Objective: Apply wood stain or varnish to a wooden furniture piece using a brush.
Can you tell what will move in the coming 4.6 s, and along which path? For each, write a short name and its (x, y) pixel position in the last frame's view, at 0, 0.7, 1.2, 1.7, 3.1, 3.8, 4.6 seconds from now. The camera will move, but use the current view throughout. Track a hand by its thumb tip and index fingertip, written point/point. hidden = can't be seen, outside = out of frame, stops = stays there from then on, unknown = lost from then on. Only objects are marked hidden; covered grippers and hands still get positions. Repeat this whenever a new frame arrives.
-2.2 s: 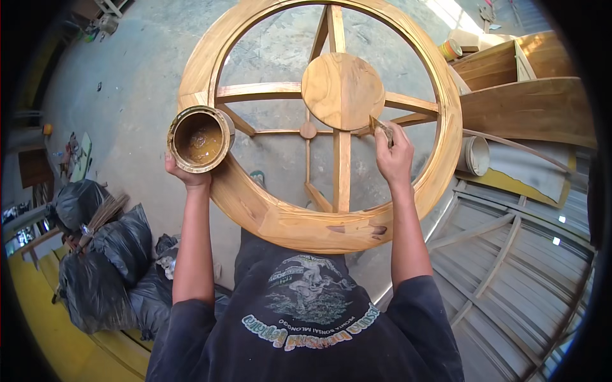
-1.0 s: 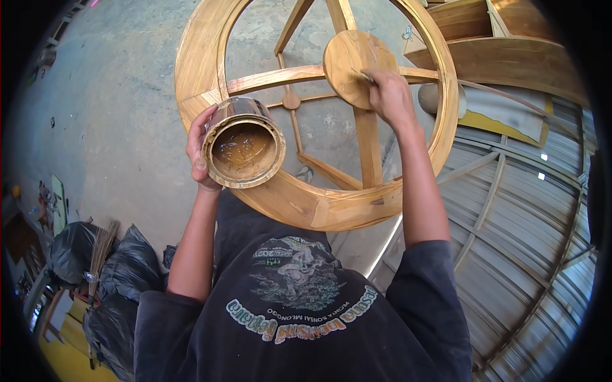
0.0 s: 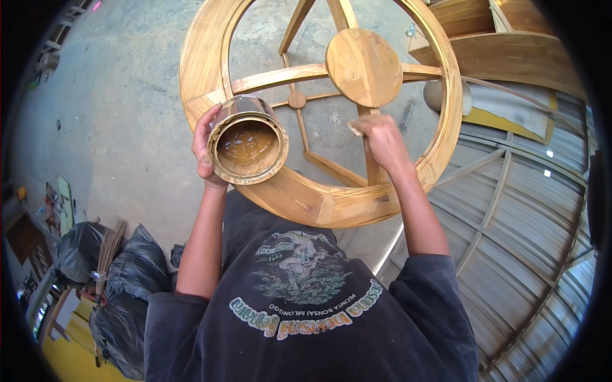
open tin can of tan wood filler: (247, 141) (208, 117) (215, 114) (215, 110) (217, 109) (223, 75) (218, 87)
small flat applicator blade: (356, 128) (363, 129) (356, 42) (359, 46) (351, 47) (219, 91) (349, 95)
left hand: (201, 161)/(218, 106) (152, 127)/(187, 89) (173, 104)/(218, 78) (169, 104)/(223, 80) (172, 107)/(221, 79) (199, 81)/(215, 47) (156, 93)/(192, 65)
right hand: (370, 129)/(356, 117) (358, 132)/(361, 126) (367, 55)/(357, 39) (371, 57)/(361, 40) (356, 54)/(352, 44) (220, 89)/(222, 81) (355, 102)/(350, 91)

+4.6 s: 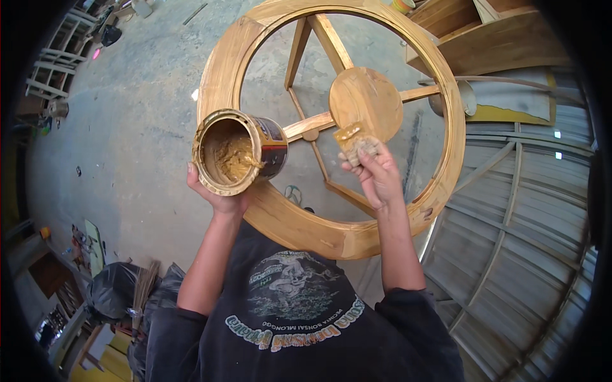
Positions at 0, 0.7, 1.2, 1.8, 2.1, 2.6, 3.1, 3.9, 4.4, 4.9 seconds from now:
open tin can of tan wood filler: (239, 151) (278, 206) (281, 209) (286, 209) (284, 209) (286, 207) (287, 206) (283, 205) (258, 214) (203, 185)
small flat applicator blade: (356, 142) (351, 85) (353, 83) (367, 72) (340, 105) (347, 99) (355, 81) (346, 111) (371, 152) (356, 103)
left hand: (185, 163)/(211, 131) (244, 230)/(252, 175) (247, 230)/(254, 178) (251, 230)/(260, 177) (251, 230)/(260, 177) (255, 224)/(260, 173) (256, 223)/(260, 171) (251, 220)/(257, 172) (216, 225)/(238, 182) (156, 178)/(196, 146)
right hand: (362, 149)/(356, 137) (364, 93)/(352, 81) (365, 90)/(354, 78) (370, 72)/(368, 65) (346, 111)/(339, 102) (362, 105)/(348, 95) (358, 83)/(351, 74) (361, 114)/(344, 104) (375, 163)/(370, 150) (357, 114)/(356, 102)

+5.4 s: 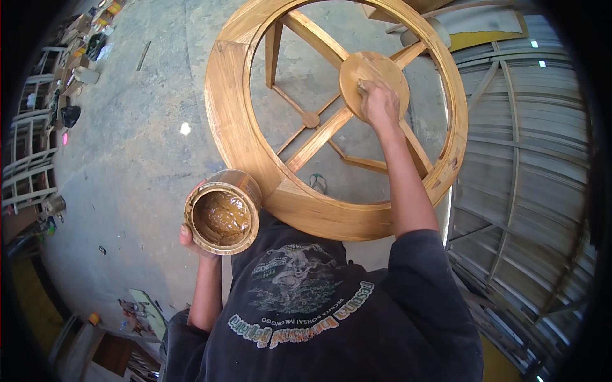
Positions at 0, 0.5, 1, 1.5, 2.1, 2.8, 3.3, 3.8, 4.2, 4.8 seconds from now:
open tin can of tan wood filler: (223, 212) (210, 208) (216, 209) (209, 207) (207, 198) (214, 234) (249, 261) (253, 271) (254, 267) (261, 269)
small flat applicator blade: (363, 87) (345, 129) (352, 124) (344, 120) (313, 161) (321, 163) (300, 163) (309, 164) (302, 165) (300, 164)
left hand: (180, 225)/(202, 183) (166, 221)/(188, 185) (172, 221)/(194, 187) (166, 216)/(189, 182) (164, 207)/(185, 175) (176, 253)/(188, 216) (219, 289)/(222, 250) (225, 302)/(225, 262) (226, 297)/(227, 258) (233, 300)/(233, 266)
right hand: (368, 91)/(365, 85) (357, 142)/(346, 128) (356, 135)/(352, 120) (347, 129)/(347, 115) (322, 171)/(315, 155) (325, 168)/(315, 156) (316, 174)/(298, 169) (321, 171)/(305, 164) (311, 174)/(295, 168) (319, 151)/(300, 161)

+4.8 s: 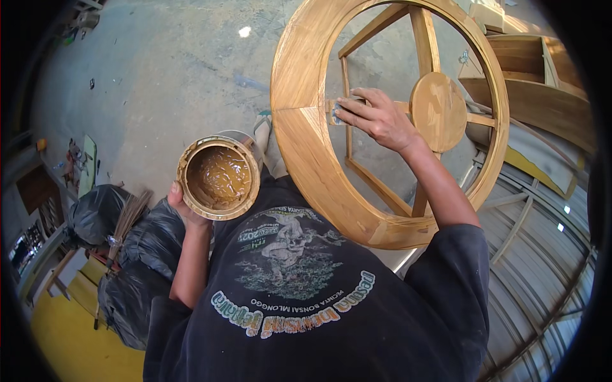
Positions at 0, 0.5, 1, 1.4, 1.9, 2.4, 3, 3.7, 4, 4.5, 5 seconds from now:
open tin can of tan wood filler: (220, 176) (218, 174) (252, 64) (299, 41) (307, 43) (308, 42) (313, 42) (309, 46) (308, 46) (249, 45) (301, 120)
small flat applicator blade: (338, 112) (347, 110) (361, 130) (329, 121) (343, 125) (339, 140) (340, 116) (337, 120) (341, 134) (407, 124) (374, 191)
left hand: (168, 185)/(196, 152) (166, 183)/(195, 147) (194, 41)/(246, 28) outside/(304, 14) outside/(308, 19) outside/(310, 18) outside/(318, 19) (288, 4)/(321, 22) (285, 7)/(321, 21) (204, 15)/(252, 13) (274, 95)/(289, 64)
right hand: (363, 116)/(342, 108) (365, 117)/(346, 107) (360, 134)/(364, 126) (328, 128)/(336, 117) (339, 128)/(344, 119) (335, 142)/(337, 134) (332, 135)/(332, 113) (331, 138)/(334, 117) (344, 146)/(344, 128) (408, 140)/(410, 130) (366, 206)/(384, 193)

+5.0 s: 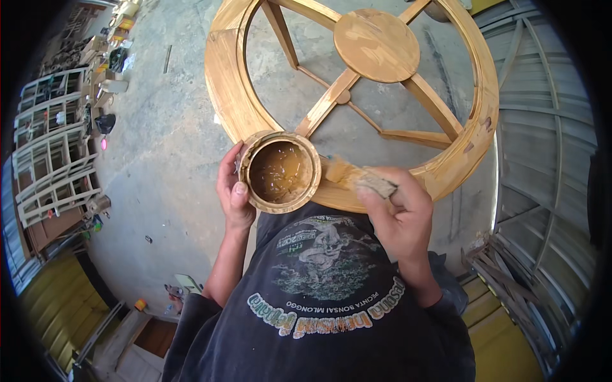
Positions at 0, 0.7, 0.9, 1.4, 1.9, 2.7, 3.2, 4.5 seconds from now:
open tin can of tan wood filler: (279, 172) (291, 183) (274, 182) (290, 241) (327, 267) (326, 266) (319, 261) (350, 209)
small flat applicator blade: (361, 179) (296, 203) (304, 208) (363, 161) (345, 158) (368, 153) (362, 155) (418, 166)
left hand: (240, 183)/(241, 143) (284, 217)/(258, 154) (234, 195)/(240, 160) (263, 275)/(259, 241) (312, 301)/(300, 270) (311, 303)/(297, 272) (299, 294)/(286, 261) (312, 247)/(317, 191)
right hand: (365, 194)/(371, 172) (298, 201)/(291, 188) (315, 211)/(313, 205) (372, 162)/(353, 157) (364, 150)/(346, 157) (373, 152)/(364, 151) (364, 158)/(357, 151) (431, 169)/(419, 161)

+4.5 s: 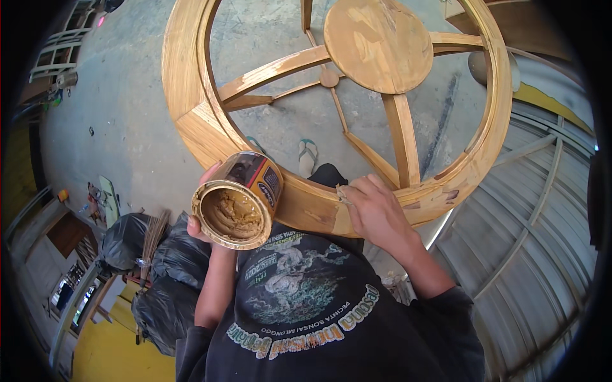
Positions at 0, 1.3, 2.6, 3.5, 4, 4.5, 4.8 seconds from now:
open tin can of tan wood filler: (238, 200) (235, 201) (234, 199) (234, 202) (237, 199) (229, 209) (227, 209)
small flat applicator blade: (342, 194) (360, 193) (356, 187) (432, 173) (411, 193) (409, 175) (385, 176)
left hand: (178, 221)/(216, 162) (180, 214)/(216, 162) (180, 217)/(217, 162) (179, 216)/(218, 163) (181, 209)/(222, 159) (176, 199)/(238, 161) (180, 191)/(240, 161)
right hand: (355, 204)/(347, 189) (377, 194)/(357, 194) (361, 191)/(342, 190) (432, 180)/(429, 168) (416, 199)/(411, 189) (416, 186)/(413, 180) (391, 185)/(394, 183)

